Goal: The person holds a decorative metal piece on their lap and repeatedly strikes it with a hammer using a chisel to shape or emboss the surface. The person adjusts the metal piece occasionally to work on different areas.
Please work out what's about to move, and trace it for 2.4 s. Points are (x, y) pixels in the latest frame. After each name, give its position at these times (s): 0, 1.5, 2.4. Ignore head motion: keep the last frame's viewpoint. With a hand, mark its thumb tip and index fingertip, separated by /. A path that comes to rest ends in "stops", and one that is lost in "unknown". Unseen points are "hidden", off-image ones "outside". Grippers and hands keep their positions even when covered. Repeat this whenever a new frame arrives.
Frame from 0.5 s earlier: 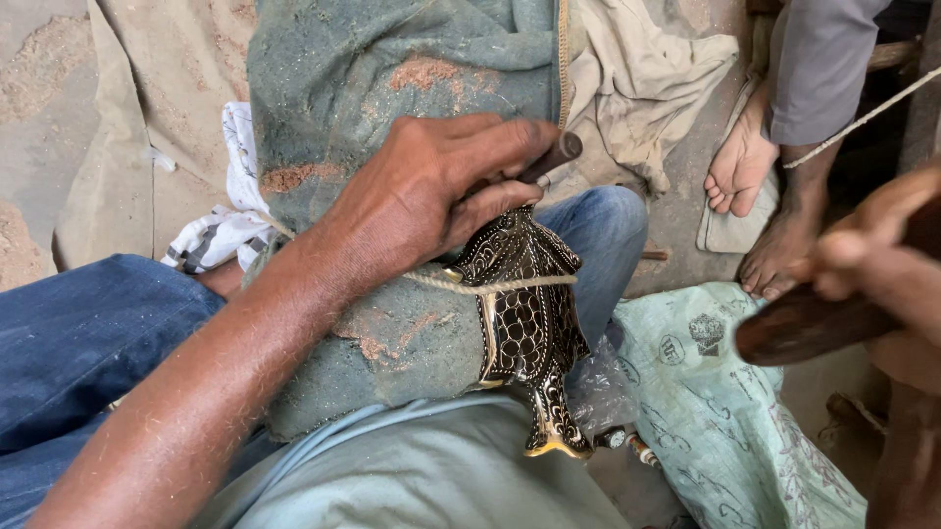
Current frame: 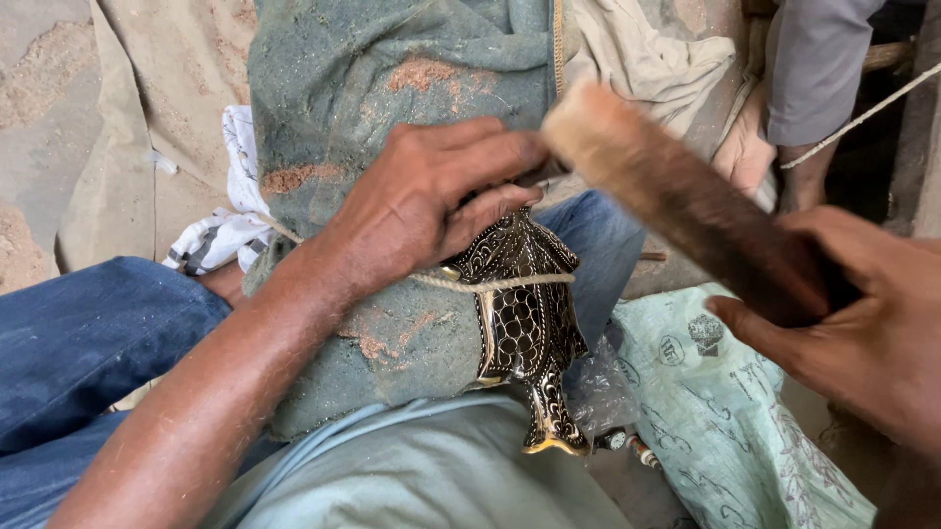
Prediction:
dark wooden mallet stick: (688, 203) (814, 284) (681, 244)
small metal chisel: (538, 172) (572, 166) (578, 181)
left hand: (540, 196)/(552, 148) (566, 200)/(584, 145) (561, 214)/(599, 156)
right hand: (733, 301)/(746, 274) (713, 323)/(752, 266) (666, 327)/(706, 302)

